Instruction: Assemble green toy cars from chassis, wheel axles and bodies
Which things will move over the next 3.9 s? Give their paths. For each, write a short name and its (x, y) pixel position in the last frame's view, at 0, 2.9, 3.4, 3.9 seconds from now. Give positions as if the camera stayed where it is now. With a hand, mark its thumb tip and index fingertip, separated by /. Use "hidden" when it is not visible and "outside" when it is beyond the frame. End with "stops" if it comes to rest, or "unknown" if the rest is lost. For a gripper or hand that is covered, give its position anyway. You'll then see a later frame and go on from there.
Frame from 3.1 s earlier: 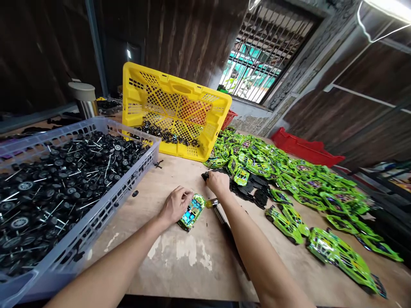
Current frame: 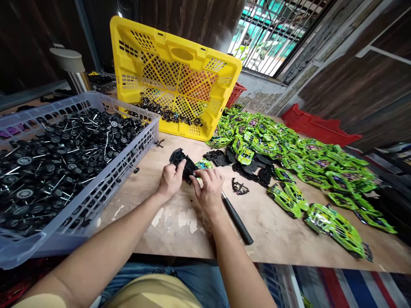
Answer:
black toy car chassis: (184, 164) hidden (174, 167) (185, 180)
axle with black wheels: hidden (67, 178) (137, 114) (189, 165)
right hand: (192, 176)/(193, 174) (78, 182)/(70, 185) (134, 127)/(142, 130) (190, 164)/(191, 163)

